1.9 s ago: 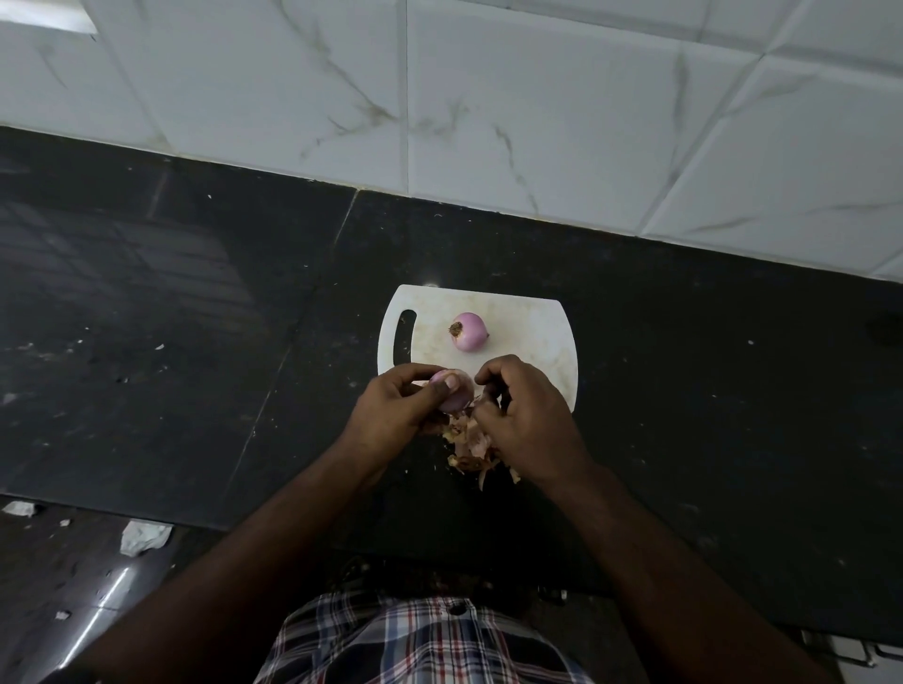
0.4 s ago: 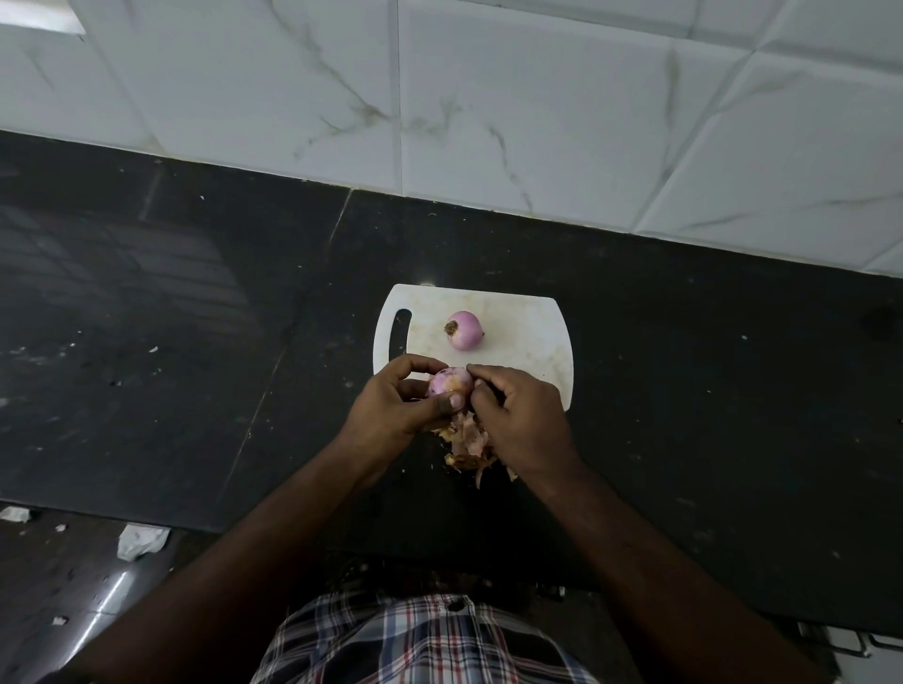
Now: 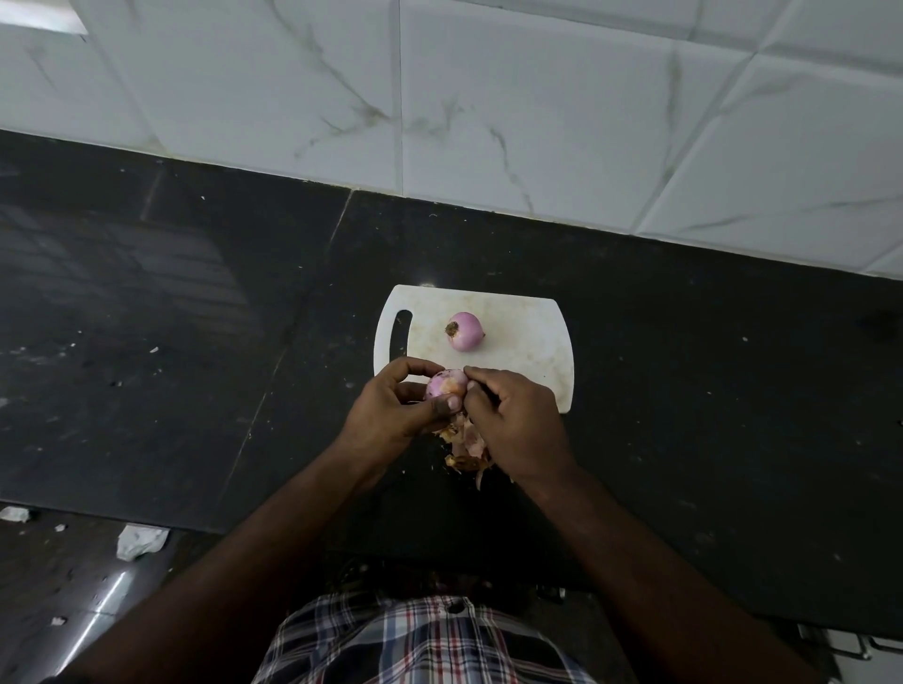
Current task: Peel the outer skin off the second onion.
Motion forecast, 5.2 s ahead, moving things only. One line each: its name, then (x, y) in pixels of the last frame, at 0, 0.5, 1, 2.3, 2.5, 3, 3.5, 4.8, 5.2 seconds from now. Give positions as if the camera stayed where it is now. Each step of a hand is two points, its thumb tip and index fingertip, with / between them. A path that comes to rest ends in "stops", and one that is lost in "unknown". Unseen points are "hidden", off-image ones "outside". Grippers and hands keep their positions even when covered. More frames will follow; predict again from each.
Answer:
left hand: (459, 402)/(447, 375) (460, 396)/(449, 372) (458, 397)/(448, 372) (446, 385)/(446, 366) (437, 375)/(449, 356) (440, 377)/(452, 361) (435, 374)/(451, 360) (441, 419)/(454, 372) (444, 396)/(453, 364)
right hand: (470, 382)/(460, 369) (471, 380)/(463, 363) (480, 375)/(468, 362) (475, 371)/(475, 344) (478, 380)/(471, 366) (453, 370)/(459, 363) (471, 381)/(470, 363) (463, 396)/(466, 371) (464, 395)/(463, 369)

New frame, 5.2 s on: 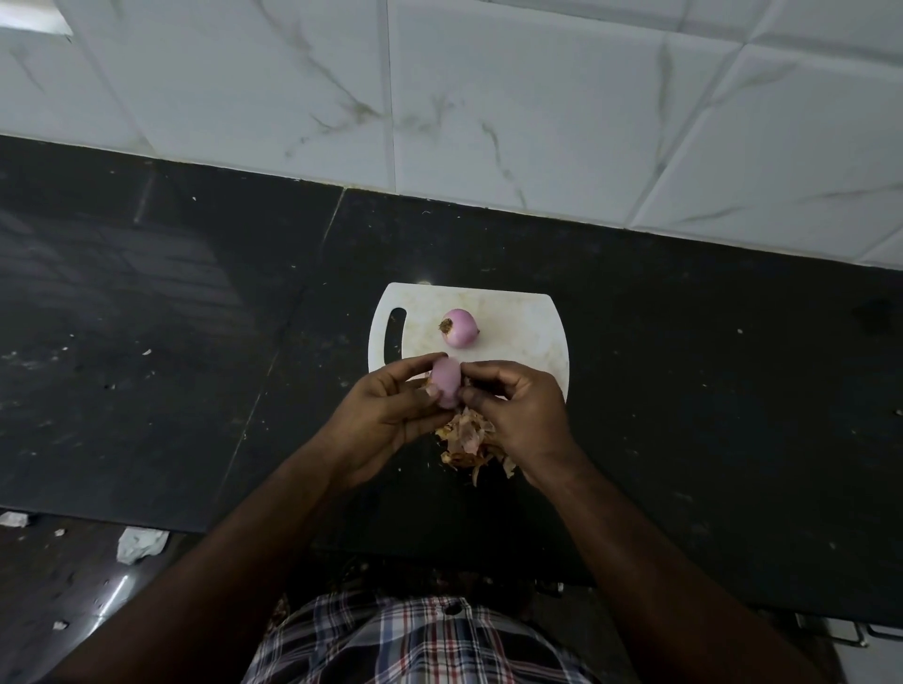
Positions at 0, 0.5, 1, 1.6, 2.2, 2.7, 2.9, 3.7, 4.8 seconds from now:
left hand: (438, 393)/(447, 361) (439, 403)/(450, 377) (447, 393)/(453, 367) (448, 411)/(452, 373) (436, 401)/(437, 367) (451, 401)/(450, 365) (453, 403)/(450, 364) (446, 401)/(444, 369) (454, 410)/(459, 367)
right hand: (458, 391)/(457, 366) (476, 385)/(460, 366) (459, 371)/(456, 373) (454, 392)/(458, 395) (445, 385)/(459, 416) (464, 378)/(464, 381) (470, 380)/(463, 382) (473, 385)/(470, 386) (449, 382)/(450, 361)

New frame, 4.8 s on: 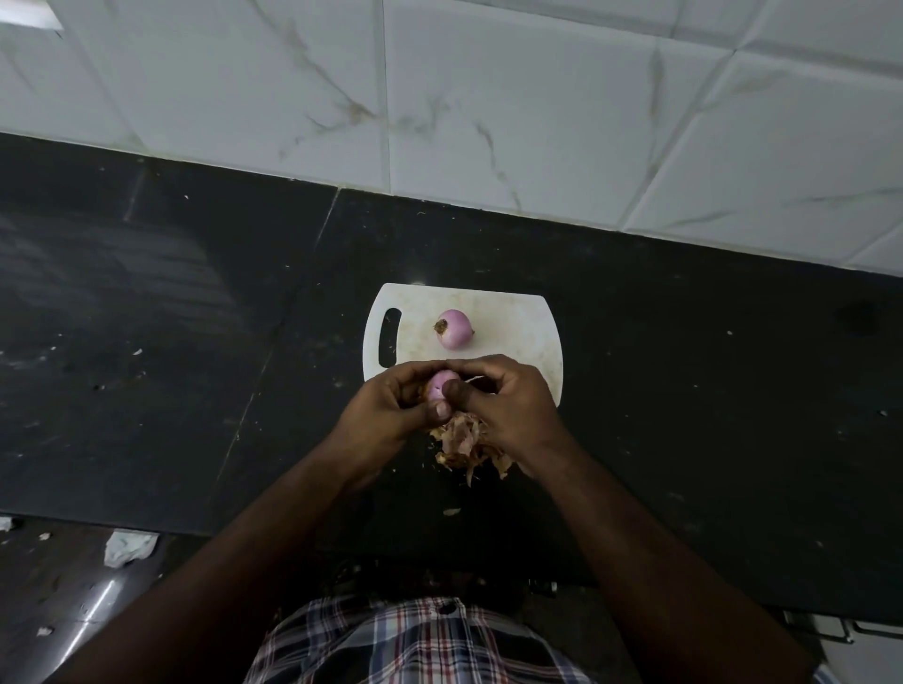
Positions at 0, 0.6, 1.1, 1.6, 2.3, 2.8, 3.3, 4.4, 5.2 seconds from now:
small red onion: (444, 389) (446, 391) (438, 393) (438, 385) (443, 380) (446, 390) (448, 397) (449, 372) (451, 366)
left hand: (449, 410)/(454, 367) (450, 414)/(454, 368) (447, 418)/(449, 370) (439, 389)/(454, 365) (442, 383)/(451, 358) (448, 404)/(451, 369) (429, 367)/(441, 369) (460, 393)/(450, 344) (462, 378)/(455, 339)
right hand: (445, 382)/(445, 361) (469, 370)/(462, 366) (470, 381)/(456, 366) (446, 391)/(449, 361) (461, 371)/(464, 361) (446, 387)/(447, 352) (447, 395)/(451, 365) (468, 365)/(468, 362) (476, 353)/(472, 358)

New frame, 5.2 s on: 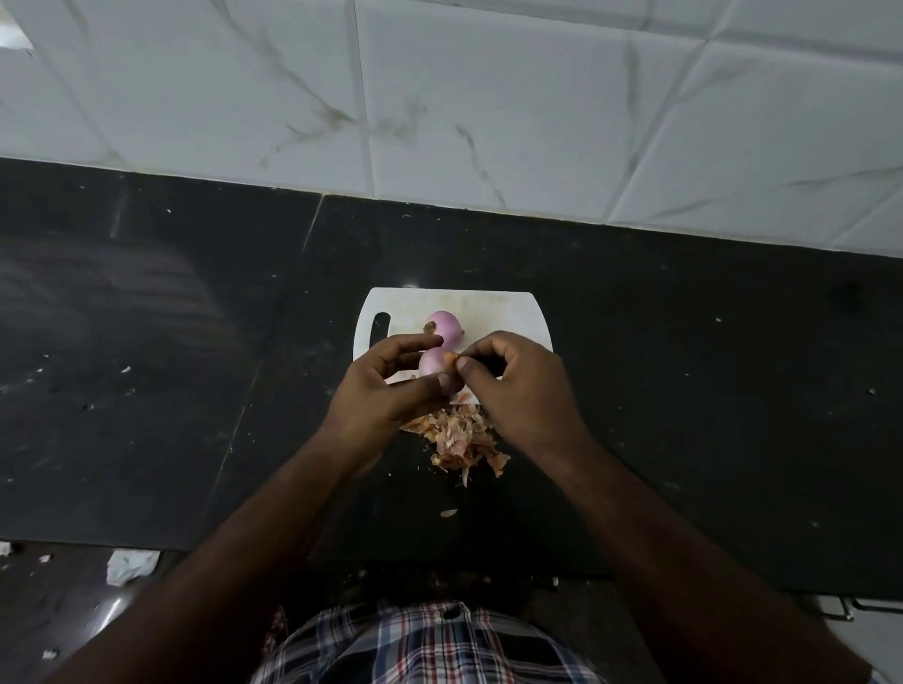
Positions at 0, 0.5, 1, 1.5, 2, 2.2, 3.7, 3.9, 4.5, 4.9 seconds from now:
small red onion: (439, 368) (438, 369) (433, 355) (431, 361) (427, 370) (431, 369) (423, 369) (424, 374) (425, 372) (426, 391)
left hand: (450, 379)/(442, 341) (431, 362)/(453, 344) (432, 348)/(442, 330) (437, 360)/(451, 359) (430, 364)/(433, 362) (424, 361)/(436, 349) (445, 384)/(448, 367) (436, 386)/(451, 364) (435, 382)/(440, 368) (420, 391)/(460, 384)
right hand: (463, 353)/(460, 359) (467, 353)/(464, 359) (455, 350)/(457, 322) (447, 354)/(442, 321) (463, 355)/(452, 341) (436, 360)/(438, 341) (455, 357)/(446, 329) (472, 352)/(461, 340) (453, 356)/(449, 361) (470, 344)/(462, 347)

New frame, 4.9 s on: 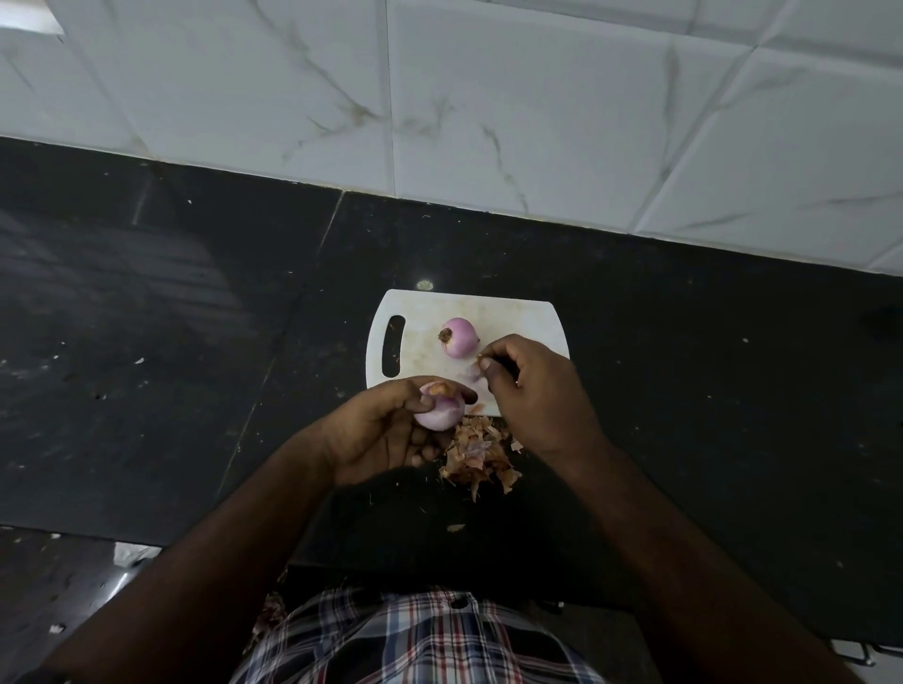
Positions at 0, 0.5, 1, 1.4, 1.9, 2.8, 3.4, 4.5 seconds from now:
small red onion: (440, 405) (432, 396) (430, 391) (434, 390) (439, 385) (442, 378) stops
left hand: (435, 406)/(475, 399) (421, 398)/(456, 382) (425, 385)/(455, 381) (430, 386)/(460, 382) (433, 379)/(462, 367) (441, 375)/(449, 358) (433, 362)/(454, 358) (456, 392)/(458, 355)
right hand: (488, 358)/(479, 361) (444, 387)/(449, 353) (451, 381)/(442, 364) (453, 382)/(453, 382) (454, 375)/(452, 368) (464, 372)/(465, 372) (460, 362)/(459, 355) (466, 379)/(464, 367)

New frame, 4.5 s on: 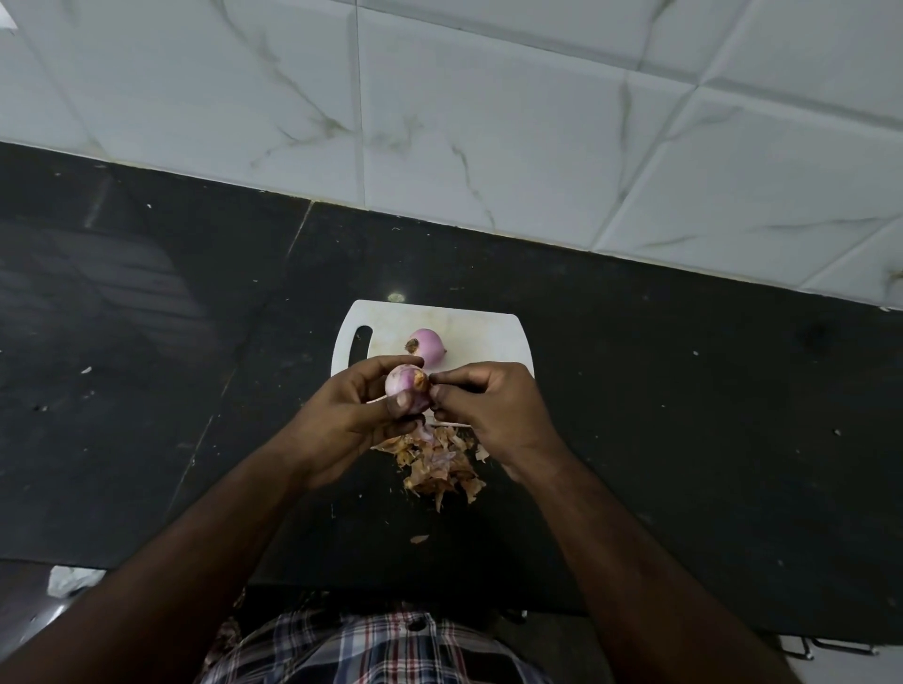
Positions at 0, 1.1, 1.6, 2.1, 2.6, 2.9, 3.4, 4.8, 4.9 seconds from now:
small red onion: (408, 388) (410, 393) (404, 388) (386, 382) (420, 386) (431, 389) (444, 397) (477, 344) (479, 347)
left hand: (419, 400)/(422, 364) (400, 388)/(422, 375) (398, 379)/(417, 367) (385, 381)/(386, 362) (413, 416)/(420, 369) (410, 391)/(407, 398) (419, 383)/(423, 404) (387, 426)/(379, 383) (387, 414)/(380, 376)
right hand: (429, 388)/(427, 376) (443, 374)/(426, 356) (415, 388)/(417, 377) (424, 394)/(424, 396) (417, 376)/(415, 356) (445, 381)/(426, 369) (449, 370)/(428, 363) (457, 361)/(482, 322) (479, 363)/(500, 335)

